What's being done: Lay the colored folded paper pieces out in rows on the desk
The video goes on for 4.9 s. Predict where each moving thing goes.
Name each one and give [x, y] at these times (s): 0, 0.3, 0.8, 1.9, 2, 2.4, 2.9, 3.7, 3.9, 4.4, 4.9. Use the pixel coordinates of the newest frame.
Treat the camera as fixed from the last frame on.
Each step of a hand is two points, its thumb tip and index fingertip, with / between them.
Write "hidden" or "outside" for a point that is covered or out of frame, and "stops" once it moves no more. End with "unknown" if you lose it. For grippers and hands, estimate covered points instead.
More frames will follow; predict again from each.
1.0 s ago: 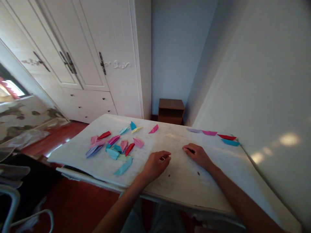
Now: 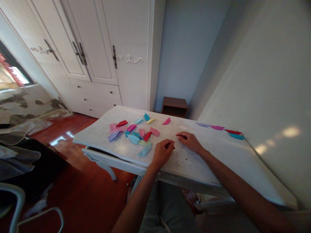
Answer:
wide pink folded paper boat: [155, 132] [155, 132] [155, 132] [155, 132] [155, 132] [155, 131] [168, 126] [176, 134] [167, 132] [163, 130] [163, 130]
right hand: [178, 137]/[176, 136] [169, 137]/[167, 135] [172, 141]/[170, 138] [166, 135]/[165, 134] [163, 134]/[162, 132] [155, 135]/[157, 132] [168, 130]/[169, 127] [177, 137]/[178, 134] [167, 133]/[169, 132] [175, 123]/[169, 117] [171, 125]/[168, 123]

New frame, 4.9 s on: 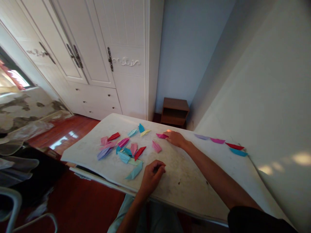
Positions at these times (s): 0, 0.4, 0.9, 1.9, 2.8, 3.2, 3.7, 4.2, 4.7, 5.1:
magenta folded paper boat: [162, 136] [172, 138] [217, 146] [219, 147] [217, 145] [219, 145] stops
left hand: [164, 166]/[165, 168] [164, 165]/[164, 166] [167, 164]/[163, 163] [166, 164]/[160, 161] [167, 164]/[161, 162] [168, 164]/[162, 162] [168, 164]/[163, 162] [165, 164]/[163, 164] [159, 164]/[160, 164] [110, 151]/[113, 149]
right hand: [167, 138]/[163, 136] [180, 141]/[175, 136] [225, 152]/[218, 145] [222, 155]/[217, 147] [219, 151]/[217, 145] [220, 151]/[217, 146] [220, 151]/[219, 147] [219, 153]/[218, 148] [202, 163]/[199, 161] [192, 176]/[191, 173]

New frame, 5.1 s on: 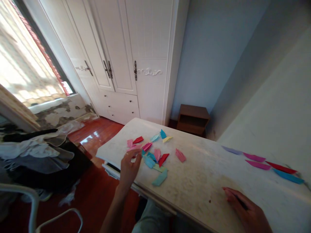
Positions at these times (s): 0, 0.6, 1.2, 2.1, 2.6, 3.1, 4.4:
long light pink folded paper boat: [136, 147] [134, 148] [144, 150] [236, 163] [231, 155] stops
left hand: [140, 153]/[141, 152] [126, 150]/[128, 148] [132, 145]/[134, 146] [231, 158]/[224, 156] [227, 151]/[227, 150] [229, 153]/[226, 148] [266, 173]/[257, 168]
right hand: [227, 195]/[223, 191] [221, 193]/[222, 190] [222, 192]/[221, 188] [222, 194]/[218, 192] [223, 195]/[220, 194] [223, 196]/[219, 193] [221, 196]/[222, 198]

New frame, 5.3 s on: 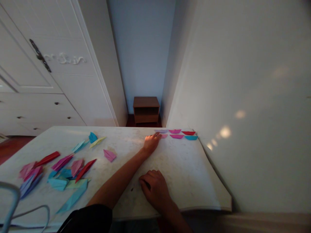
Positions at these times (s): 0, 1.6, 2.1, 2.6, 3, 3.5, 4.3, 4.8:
light blue folded paper boat: [73, 197] [73, 197] [69, 212] [70, 190] [128, 159] [176, 150] [189, 147] [190, 144]
left hand: [160, 138]/[161, 137] [117, 188]/[125, 178] unknown
right hand: [142, 181]/[140, 183] [72, 207]/[68, 198] [77, 206]/[76, 200] [76, 191]/[77, 187] [135, 159]/[134, 157] [182, 149]/[179, 147] [189, 153]/[188, 150] [190, 149]/[193, 143]

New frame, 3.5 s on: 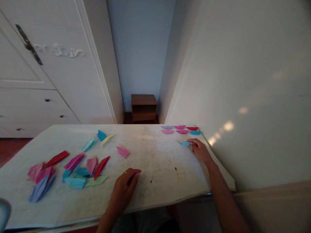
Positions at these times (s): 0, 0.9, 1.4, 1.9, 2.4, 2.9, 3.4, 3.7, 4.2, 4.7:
light blue folded paper boat: [185, 144] [195, 141] [196, 138] stops
yellow folded paper boat: [107, 139] [107, 139] [107, 139] [107, 139] [107, 139] [107, 139] [107, 139] [107, 139] [109, 139] [142, 144]
left hand: [138, 174]/[141, 173] [139, 172]/[140, 170] [138, 172]/[139, 170] [138, 172]/[139, 171] [139, 172]/[140, 170] [135, 173]/[139, 172] [116, 165]/[121, 162] [97, 149]/[100, 142] [100, 144]/[104, 144] [131, 151]/[131, 148]
right hand: [191, 142]/[187, 141] [196, 146]/[194, 143] [197, 143]/[198, 137] unknown

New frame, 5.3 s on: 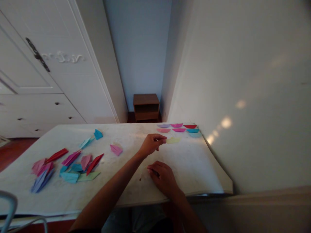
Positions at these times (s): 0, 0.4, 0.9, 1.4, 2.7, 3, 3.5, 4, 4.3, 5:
yellow folded paper boat: [173, 140] [179, 138] stops
left hand: [166, 141]/[166, 140] [174, 138]/[175, 137] [178, 136]/[176, 133] [179, 136]/[177, 134] [172, 141]/[171, 141] [156, 154]/[152, 156] [122, 171]/[117, 176] [119, 184]/[117, 184] [118, 183]/[116, 185] [118, 182]/[114, 184]
right hand: [151, 170]/[147, 169] [151, 172]/[148, 171] [151, 173]/[150, 174] [153, 173]/[151, 174] [151, 178]/[150, 180] [152, 174]/[148, 174] [142, 170]/[142, 170] [99, 162]/[102, 159] [98, 165]/[93, 163] [102, 164]/[100, 165]

